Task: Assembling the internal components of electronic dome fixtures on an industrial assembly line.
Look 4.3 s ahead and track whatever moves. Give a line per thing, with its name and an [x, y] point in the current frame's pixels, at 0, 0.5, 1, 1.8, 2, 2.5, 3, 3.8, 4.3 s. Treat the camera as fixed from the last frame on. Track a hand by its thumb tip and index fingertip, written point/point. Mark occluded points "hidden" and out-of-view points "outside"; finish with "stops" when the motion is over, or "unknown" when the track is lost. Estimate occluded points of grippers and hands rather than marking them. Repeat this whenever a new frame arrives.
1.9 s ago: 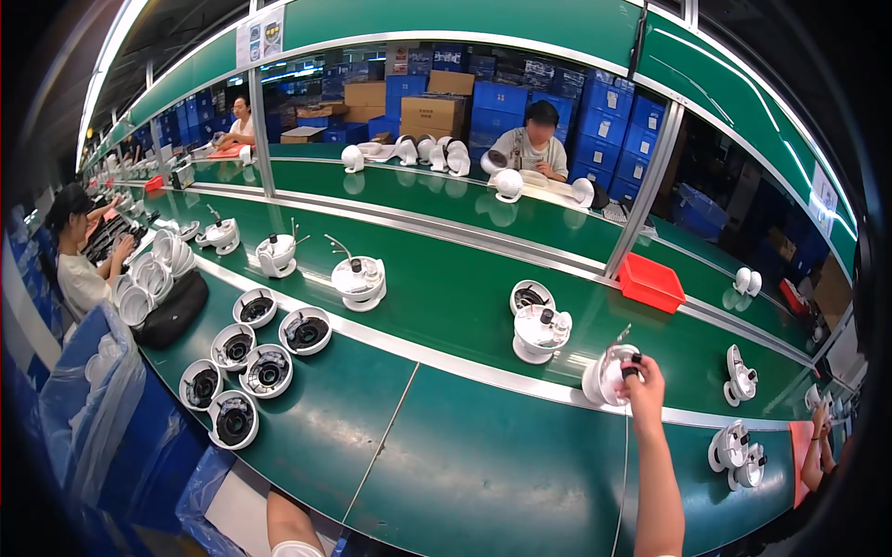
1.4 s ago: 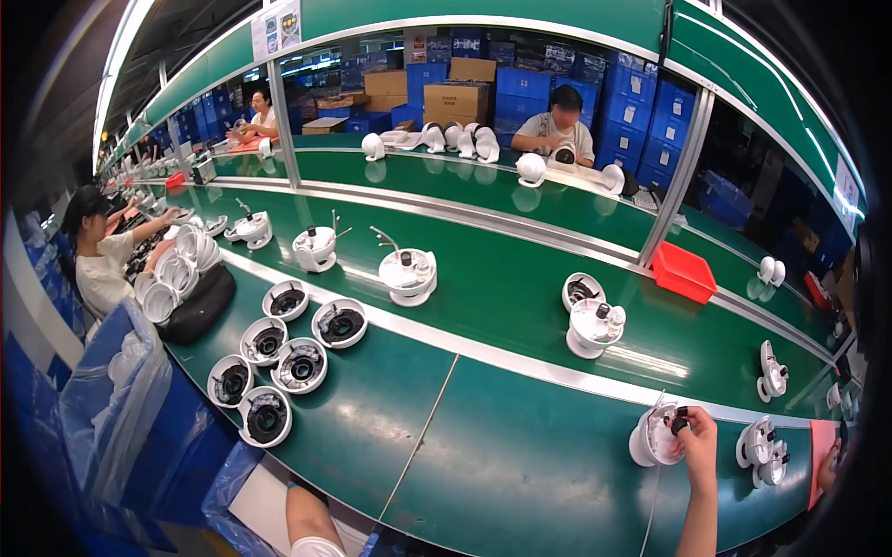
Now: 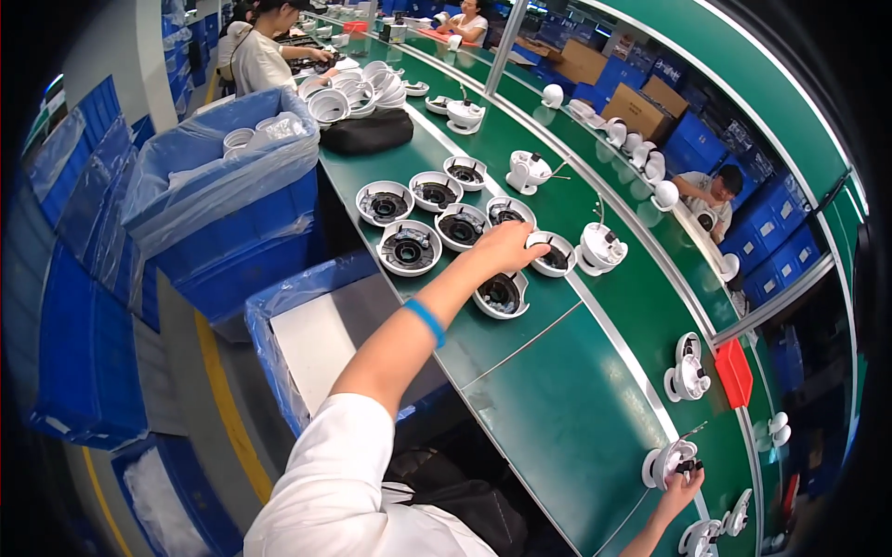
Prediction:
white camera base with lens and wires: [670, 465] [693, 518] [705, 523] [710, 518] stops
white foam sheet: [334, 338] [357, 353] [358, 353] [600, 492] outside outside outside outside outside
white dome cover with black insert: [552, 253] [566, 265] stops
white dome cover with black insert: [500, 291] [548, 316] stops
left hand: [543, 252]/[522, 241] [333, 367]/[300, 359] [320, 367]/[298, 362] outside outside [627, 556]/[643, 551] [627, 555]/[643, 549] unknown
right hand: [680, 473]/[698, 461] [704, 503]/[719, 500] [688, 499]/[706, 486] outside outside outside outside outside outside

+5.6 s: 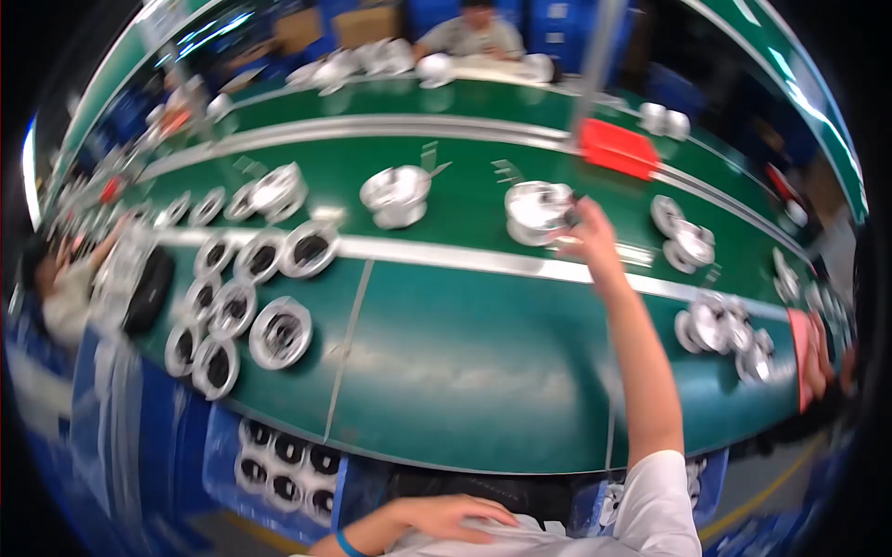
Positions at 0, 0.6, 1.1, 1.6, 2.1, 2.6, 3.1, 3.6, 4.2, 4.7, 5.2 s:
white camera base with lens and wires: [538, 212] [620, 324] [707, 356] [720, 354] stops
white camera base with lens and wires: [396, 196] [396, 196] [396, 196] [396, 196] [431, 207] [584, 327] [654, 349] [591, 296] [575, 280] [563, 274] [539, 282]
white dome cover with black insert: hidden hidden hidden hidden [305, 477] [334, 424] [311, 326] [291, 321] stops
white dome cover with black insert: hidden hidden hidden hidden [306, 519] [281, 496] [299, 418] [354, 435] [400, 289] [454, 270] [445, 280]
left hand: [487, 542]/[516, 525] [298, 487]/[291, 496] [305, 465]/[307, 476] [301, 468]/[305, 478] [279, 483]/[286, 489] [282, 431]/[289, 436] [282, 342]/[272, 353] [353, 406]/[352, 399] [372, 258]/[386, 265] [430, 267]/[448, 261] [417, 269]/[455, 269]
right hand: [568, 230]/[575, 200] [625, 304]/[616, 292] [720, 343]/[718, 335] [527, 256]/[524, 220] [434, 189]/[438, 182] [610, 324]/[604, 309] [683, 355]/[676, 343] [619, 306]/[607, 299] [540, 291]/[523, 276] [515, 285]/[511, 270] [496, 311]/[493, 293]

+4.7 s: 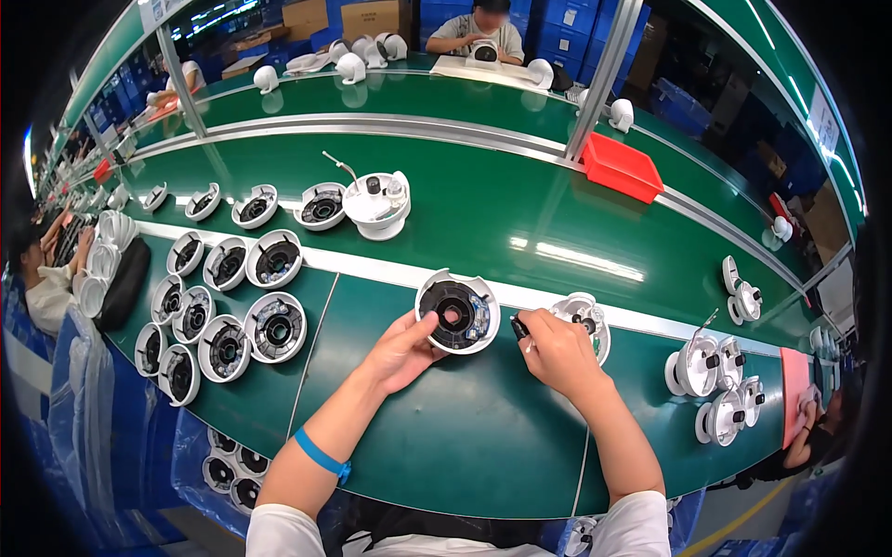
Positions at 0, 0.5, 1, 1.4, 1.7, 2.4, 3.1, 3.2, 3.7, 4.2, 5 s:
white camera base with lens and wires: [580, 329] [542, 331] [525, 342] [522, 344] [518, 347] [524, 345] [528, 341] [532, 340] [535, 341] [536, 341] [552, 349]
white dome cover with black insert: [457, 313] [440, 323] [443, 346] [449, 353] [446, 352] [456, 340] [456, 337] [454, 334] [477, 340] [479, 340] [496, 344]
left hand: [429, 309]/[452, 298] [411, 311]/[459, 310] [436, 343]/[471, 310] [467, 392]/[475, 316] [454, 368]/[466, 312] [439, 365]/[469, 301] [437, 353]/[464, 299] [423, 332]/[463, 303] [463, 354]/[477, 305] [474, 352]/[479, 303] [474, 326]/[494, 320]
right hand: [525, 340]/[523, 323] [498, 366]/[498, 347] [481, 385]/[476, 371] [483, 379]/[478, 371] [481, 380]/[470, 368] [477, 387]/[470, 370] [488, 371]/[478, 355] [498, 360]/[489, 341] [485, 384]/[481, 368] [492, 383]/[485, 371] [548, 363]/[548, 344]

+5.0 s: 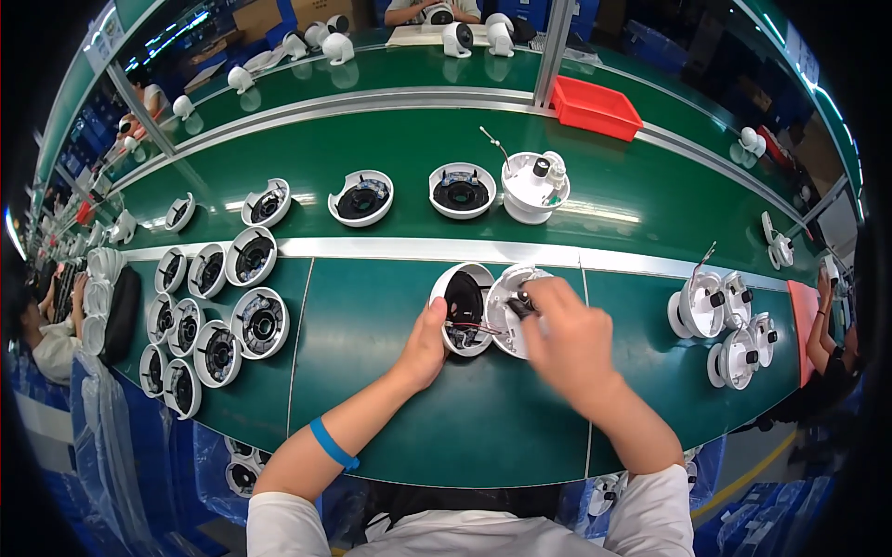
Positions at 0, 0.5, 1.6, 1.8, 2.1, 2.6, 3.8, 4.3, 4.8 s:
white camera base with lens and wires: [521, 309] [640, 304] [704, 237] stops
white camera base with lens and wires: [535, 185] [535, 185] [615, 208] [601, 258] [600, 294] [601, 287] [474, 305] stops
white dome cover with black insert: [464, 309] [613, 259] [677, 202] stops
white dome cover with black insert: [361, 198] [361, 198] [361, 198] [361, 198] [361, 198] [429, 240] [393, 312] [396, 319] [399, 321]
left hand: [439, 293]/[466, 283] [467, 211]/[472, 212] [225, 454]/[204, 438] [295, 441]/[292, 430] [473, 282]/[476, 258] [428, 254]/[401, 212] [425, 336]/[429, 263] [445, 361]/[442, 269] [445, 362]/[443, 271]
right hand: [524, 323]/[520, 303] [659, 281]/[651, 261] [611, 199]/[611, 177] [596, 238]/[594, 215] [588, 274]/[583, 246] [542, 275]/[534, 256] [458, 346]/[452, 334] stops

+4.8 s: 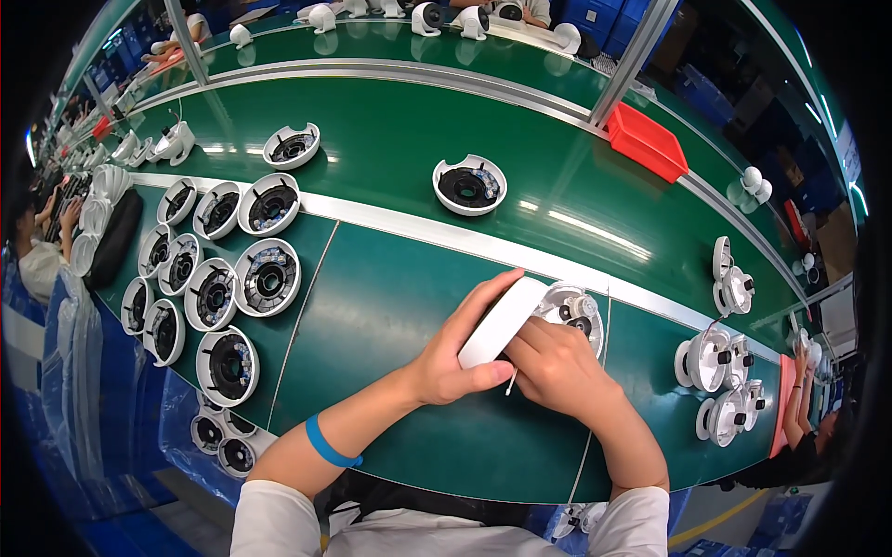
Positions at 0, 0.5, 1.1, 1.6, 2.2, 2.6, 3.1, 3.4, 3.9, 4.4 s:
white camera base with lens and wires: [569, 322] [569, 325] [563, 326] [567, 329] [576, 318] [577, 318] [581, 320] [588, 321] [561, 329] [608, 203]
white dome cover with black insert: [503, 322] [505, 329] [490, 314] [507, 317] [498, 307] [515, 315] [536, 318] [545, 317] [509, 248] [603, 157]
white dome cover with black insert: [291, 146] [291, 146] [291, 146] [291, 146] [291, 146] [291, 146] [291, 146] [291, 146] [291, 146] [464, 194]
left hand: [507, 370]/[515, 270] [505, 371]/[514, 272] [485, 319]/[491, 250] [510, 356]/[494, 257] [441, 270]/[484, 248] [484, 296]/[503, 258] [512, 318]/[517, 268] [520, 319]/[519, 265] [446, 220]/[475, 217] [414, 197]/[420, 193]
right hand: [511, 355]/[504, 342] [516, 352]/[506, 337] [503, 358]/[498, 344] [499, 368]/[499, 349] [542, 328]/[534, 308] [524, 340]/[514, 327] [519, 363]/[517, 350] [521, 356]/[522, 352] [553, 331]/[541, 290] [599, 201]/[609, 170]

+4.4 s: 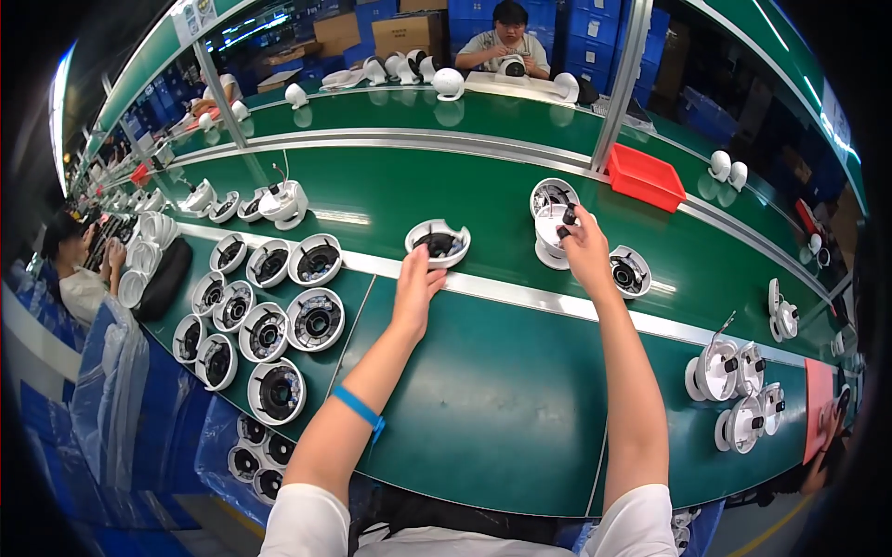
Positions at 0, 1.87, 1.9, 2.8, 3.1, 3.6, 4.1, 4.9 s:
white camera base with lens and wires: [714, 372] [581, 337] [580, 338] [578, 341] stops
white camera base with lens and wires: [560, 234] [603, 253] stops
white dome cover with black insert: [552, 199] [592, 222] stops
white dome cover with black insert: [627, 272] [497, 318] [497, 317] [490, 333] [495, 338] [494, 339] [501, 346] [498, 340]
white dome cover with black insert: [438, 244] [380, 284] stops
left hand: [415, 250]/[423, 247] [462, 298]/[495, 296] [460, 298]/[494, 295] [459, 311]/[498, 309] [463, 325]/[498, 299] [479, 348]/[498, 296] [499, 373]/[508, 304] [496, 347]/[499, 301]
right hand: [564, 234]/[571, 207] [572, 334]/[565, 318] [570, 332]/[562, 319] [529, 364]/[524, 351] [513, 374]/[509, 356] [509, 372]/[505, 358] [516, 365]/[511, 356] [512, 377]/[505, 363]

